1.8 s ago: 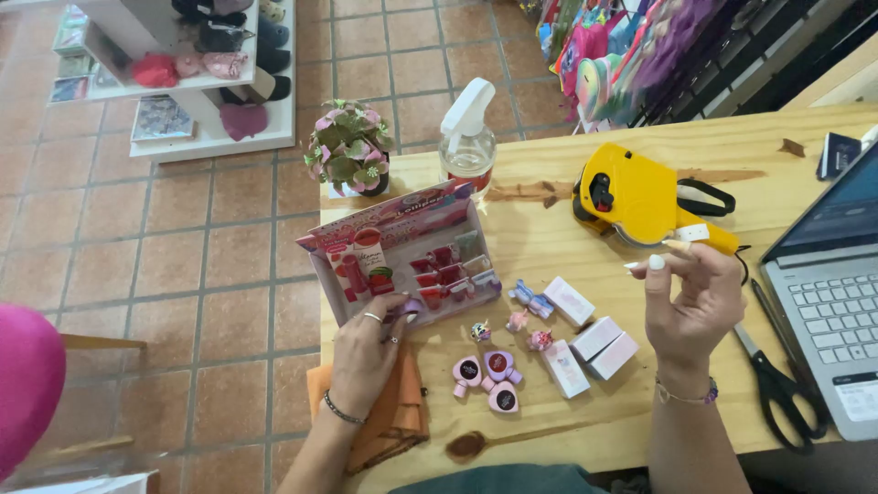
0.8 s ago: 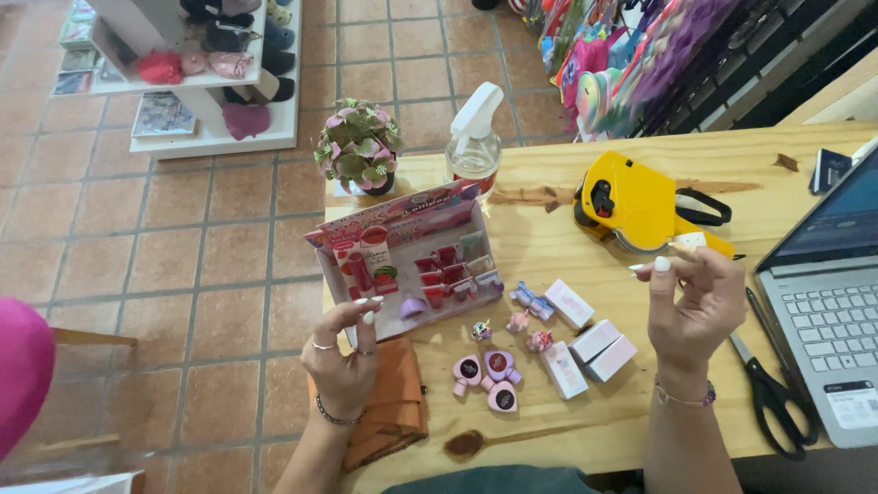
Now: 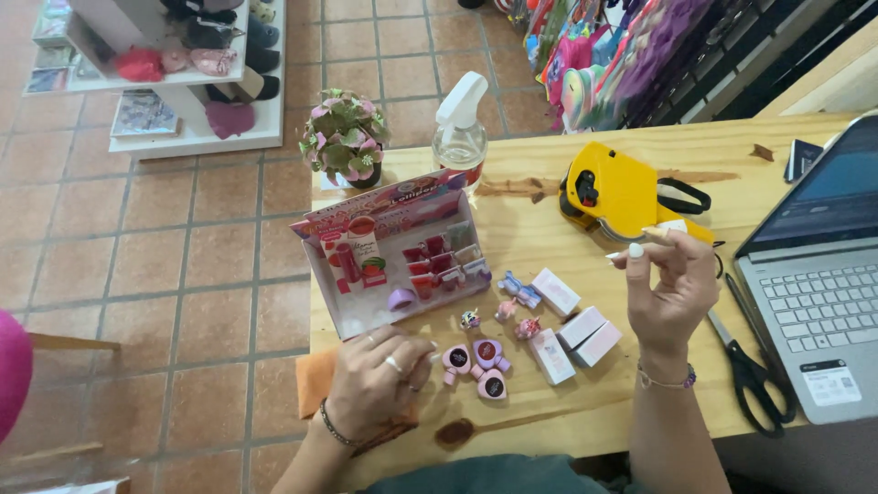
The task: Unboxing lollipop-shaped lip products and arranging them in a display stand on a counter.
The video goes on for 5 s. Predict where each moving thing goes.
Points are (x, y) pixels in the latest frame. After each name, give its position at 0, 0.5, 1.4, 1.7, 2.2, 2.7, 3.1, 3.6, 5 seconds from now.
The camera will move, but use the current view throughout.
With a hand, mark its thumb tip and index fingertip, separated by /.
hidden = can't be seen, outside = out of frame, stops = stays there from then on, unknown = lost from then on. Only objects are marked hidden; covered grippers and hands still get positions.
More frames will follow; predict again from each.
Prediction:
pink lollipop lip gloss: (457, 358) (457, 358) (450, 351) (452, 347) (470, 347) (516, 366) (557, 366) (604, 366) (637, 348)
left hand: (427, 350)/(429, 350) (460, 380)/(446, 345) (452, 364)/(440, 341) (457, 363)/(433, 360) (464, 368)/(425, 331) (503, 367)/(494, 320) (513, 357)/(514, 322) (546, 369)/(562, 360) (612, 364)/(599, 329)
right hand: (635, 248)/(656, 237) (632, 250)/(652, 238) (571, 273)/(583, 256) (472, 365)/(482, 312) (470, 368)/(486, 319) (530, 344)/(536, 340) (608, 361)/(576, 339) (632, 370)/(622, 344) (694, 337)/(659, 317)

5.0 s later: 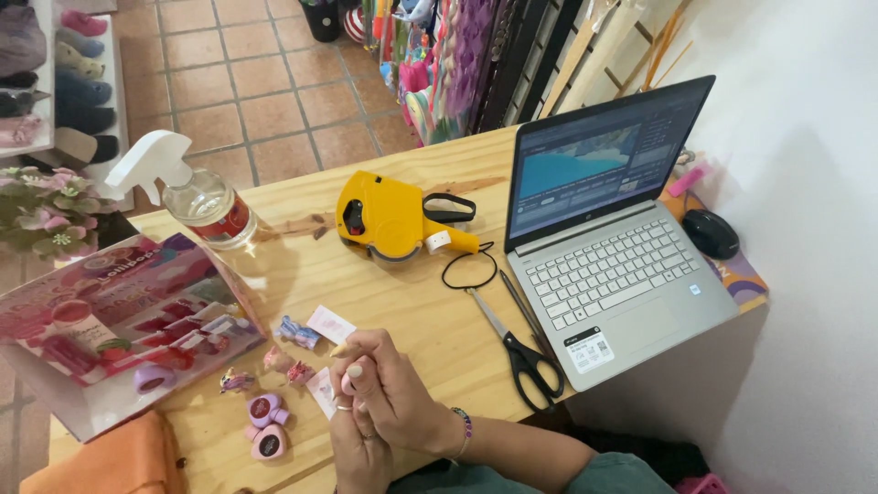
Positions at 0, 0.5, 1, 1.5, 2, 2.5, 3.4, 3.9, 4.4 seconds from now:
pink lollipop lip gloss: (351, 383) (312, 394) (295, 408) (265, 424) (247, 391) (218, 382) (79, 392) outside (38, 364)
watermelon lip balm pack: (80, 344) (80, 344) (80, 344) (80, 344) (80, 344) (80, 344) (46, 357) (46, 354) (51, 350)
left hand: (361, 398)/(361, 361) (318, 410)/(337, 396) (293, 435)/(310, 389) (281, 459)/(298, 475) (168, 467)/(133, 466) (39, 386)/outside (62, 366)/(9, 374) (39, 373)/(17, 363) (39, 374)/(15, 359)
right hand: (355, 370)/(342, 353) (322, 388)/(321, 357) (300, 398)/(302, 348) (269, 416)/(275, 358) (269, 380)/(285, 331) (246, 373)/(263, 325) (129, 389)/(128, 329) (27, 375)/(12, 359) (70, 358)/(44, 349)

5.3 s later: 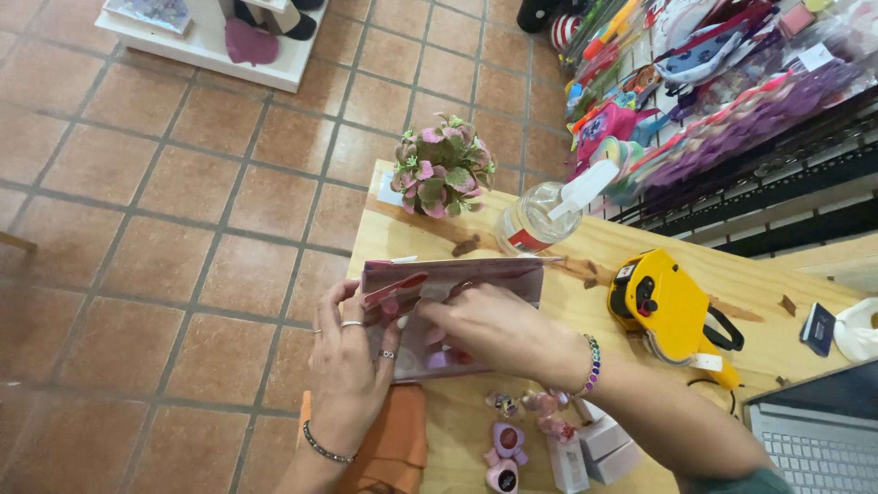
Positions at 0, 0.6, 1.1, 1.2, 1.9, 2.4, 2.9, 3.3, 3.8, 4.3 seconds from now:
left hand: (394, 320)/(367, 282) (395, 321)/(369, 284) (395, 320)/(369, 284) (394, 319)/(369, 283) (393, 320)/(372, 286) (397, 317)/(375, 293) (395, 321)/(368, 283) (394, 350)/(386, 336) (433, 351)/(455, 338) (424, 354)/(455, 339)
right hand: (452, 337)/(431, 330) (449, 341)/(424, 324) (432, 336)/(428, 326) (441, 329)/(417, 322) (443, 335)/(436, 328) (447, 344)/(436, 334) (447, 333)/(444, 314) (646, 444)/(671, 428) outside outside/(526, 493)

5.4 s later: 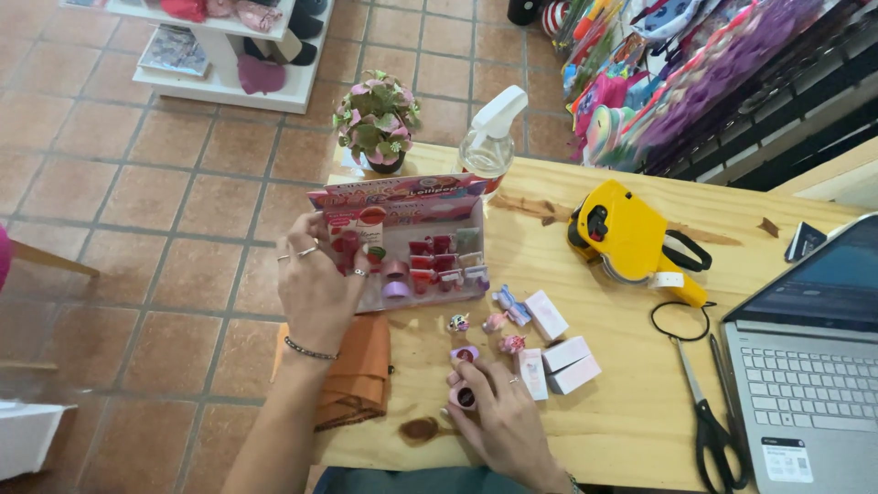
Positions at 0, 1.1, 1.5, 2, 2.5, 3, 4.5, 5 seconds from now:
pink lollipop lip gloss: (464, 397) (447, 390) (445, 386) (419, 369) (390, 385) (360, 390) (357, 375) (361, 366)
watermelon lip balm pack: (355, 240) (347, 347) stops
left hand: (360, 251)/(319, 220) (430, 389)/(429, 384) (422, 394)/(413, 389) (323, 360)/(279, 360) (308, 380)/(294, 388) (323, 384)/(331, 400) (325, 380)/(340, 394) (326, 374)/(338, 396)
right hand: (450, 401)/(457, 365) (444, 414)/(469, 375) (436, 410)/(473, 353) (426, 379)/(419, 340) (379, 400)/(378, 356) (350, 406)/(352, 364) (351, 393)/(349, 359) (355, 381)/(353, 342)

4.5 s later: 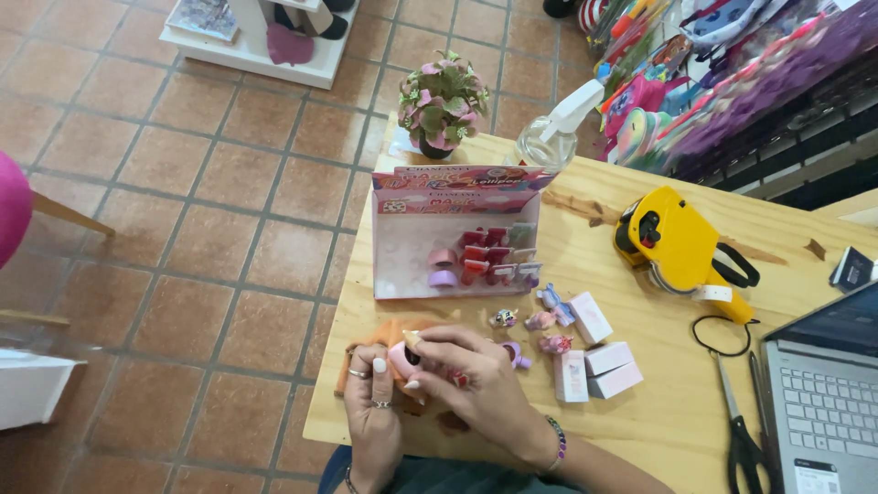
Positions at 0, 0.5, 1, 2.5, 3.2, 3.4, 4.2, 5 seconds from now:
pink lollipop lip gloss: (406, 360) (414, 349) (409, 366) (465, 360) (523, 275) (475, 238) (436, 225) (439, 222)
orange cloth: (386, 360) (384, 354) (393, 351) (349, 344) stops
left hand: (380, 362)/(392, 377) (379, 356)/(390, 378) (374, 354)/(381, 374) (464, 379)/(450, 340) (415, 322)/(404, 295) (425, 317)/(423, 292) (427, 307)/(431, 295) (430, 304)/(432, 297)
right hand: (411, 378)/(411, 343) (417, 367)/(414, 327) (409, 385)/(406, 349) (475, 377)/(469, 335) (541, 289)/(532, 260) (492, 250)/(484, 224) (446, 228)/(440, 227) (459, 225)/(459, 230)

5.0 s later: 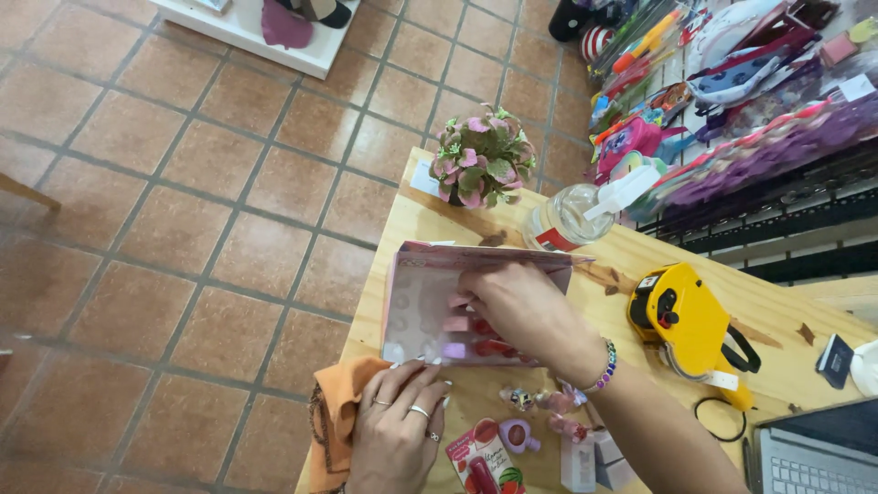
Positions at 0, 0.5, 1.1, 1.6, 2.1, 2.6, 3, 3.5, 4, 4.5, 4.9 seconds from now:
pink lollipop lip gloss: (460, 298) (458, 302) (459, 305) (454, 304) (453, 303) (452, 307) (458, 308) (463, 321) stops
purple lollipop lip gloss: (516, 435) (516, 435) (516, 435) (516, 435) (516, 435) (516, 435) (516, 435) (516, 435) (511, 437) (509, 481) (445, 414)
orange cloth: (339, 416) (339, 416) (339, 416) (339, 416) (339, 416) (339, 416) (339, 416) (339, 416) (339, 416) (365, 422) (386, 454)
left hand: (444, 396)/(447, 386) (446, 395)/(449, 387) (445, 392)/(447, 386) (444, 394)/(444, 384) (443, 395)/(444, 387) (439, 396)/(444, 385) (444, 399)/(448, 393) (446, 413)/(451, 406) (421, 469)/(421, 454) (347, 430)/(328, 424) (381, 484)/(377, 467)
right hand: (480, 300)/(479, 306) (479, 314)/(486, 320) (487, 318)/(485, 327) (460, 317)/(484, 322) (442, 329)/(479, 316) (461, 319)/(475, 324) (464, 310)/(479, 316) (570, 399)/(565, 378) (516, 464)/(527, 437) outside/(492, 459) (471, 430)/(449, 391)

